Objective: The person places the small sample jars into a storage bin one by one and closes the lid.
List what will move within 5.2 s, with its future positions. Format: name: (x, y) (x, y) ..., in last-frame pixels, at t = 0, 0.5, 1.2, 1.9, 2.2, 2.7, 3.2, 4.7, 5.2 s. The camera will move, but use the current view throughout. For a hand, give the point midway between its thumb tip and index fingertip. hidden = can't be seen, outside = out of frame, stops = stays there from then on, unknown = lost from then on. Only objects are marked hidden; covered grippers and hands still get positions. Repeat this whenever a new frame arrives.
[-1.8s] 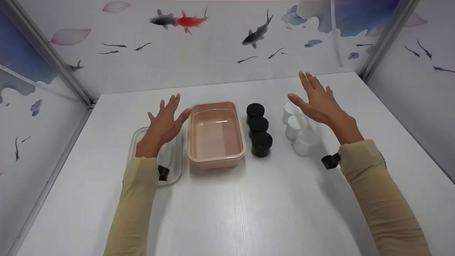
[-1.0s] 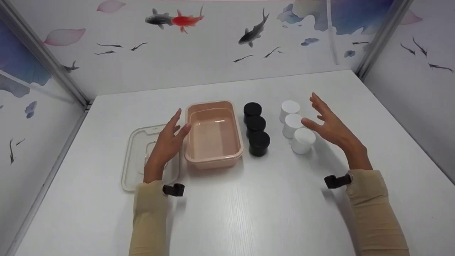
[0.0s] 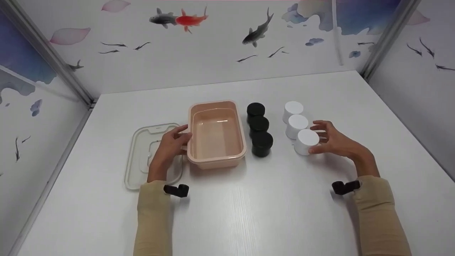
small white jar: (306, 142) (306, 142) (309, 135) (295, 126) (285, 126) (272, 125) (257, 113) (207, 106) (205, 109)
right hand: (314, 137) (313, 139) (312, 133) (299, 126) (291, 125) (276, 123) (260, 111) (210, 104) (208, 108)

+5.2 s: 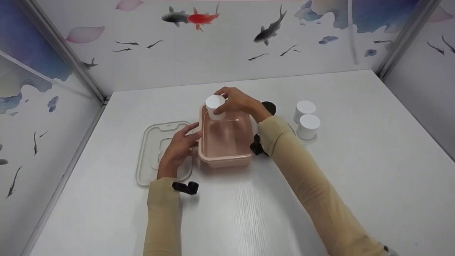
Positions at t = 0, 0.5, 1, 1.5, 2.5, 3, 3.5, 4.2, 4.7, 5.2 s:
small white jar: (215, 107) (214, 114) (213, 119) stops
right hand: (218, 106) (218, 114) (219, 118) (217, 121) (228, 109) (258, 106) (293, 104) (311, 109) (314, 119) (313, 125)

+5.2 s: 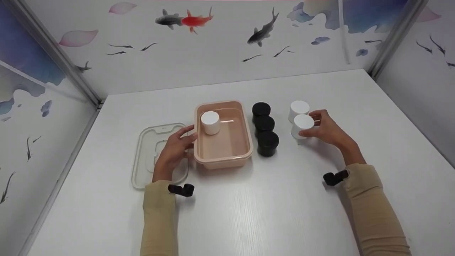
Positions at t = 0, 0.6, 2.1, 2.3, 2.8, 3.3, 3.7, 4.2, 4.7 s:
small white jar: (302, 127) (302, 119) (261, 114) (253, 114) (242, 112) (229, 110) (221, 119) (214, 128) (211, 135)
right hand: (307, 124) (306, 118) (264, 113) (255, 114) (244, 111) (233, 112) (225, 119) (217, 128) (215, 130)

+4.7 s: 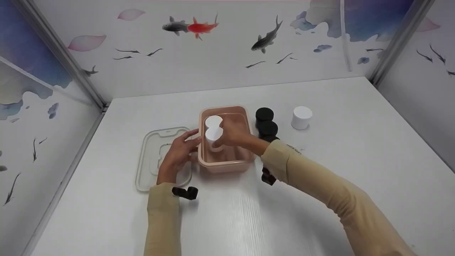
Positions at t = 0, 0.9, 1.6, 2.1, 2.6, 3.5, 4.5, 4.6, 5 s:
right hand: (219, 134) (217, 137) (235, 125) (264, 110) (287, 101) (307, 104) (304, 115) stops

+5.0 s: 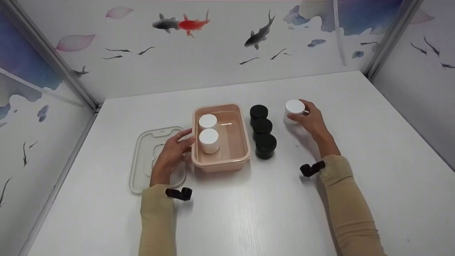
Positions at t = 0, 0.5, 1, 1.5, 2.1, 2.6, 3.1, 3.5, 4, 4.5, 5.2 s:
small white jar: (294, 112) (289, 105) (280, 103) (271, 103) (254, 110) (237, 120) (224, 130) (218, 139) (212, 147) (208, 150) (208, 152)
right hand: (297, 109) (292, 104) (283, 102) (273, 101) (257, 109) (240, 120) (225, 129) (217, 140) (216, 148) (212, 151) (207, 155)

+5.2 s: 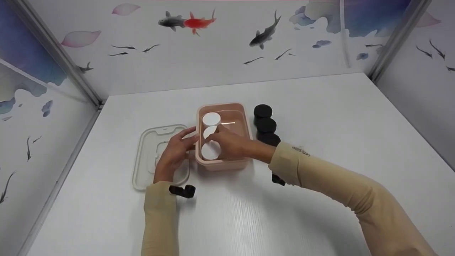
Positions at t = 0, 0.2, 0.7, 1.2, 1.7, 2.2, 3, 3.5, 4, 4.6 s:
right hand: (211, 153) (213, 153) (225, 139) (249, 132) (265, 135) (271, 137) (274, 143) (274, 145) (273, 141) (271, 135)

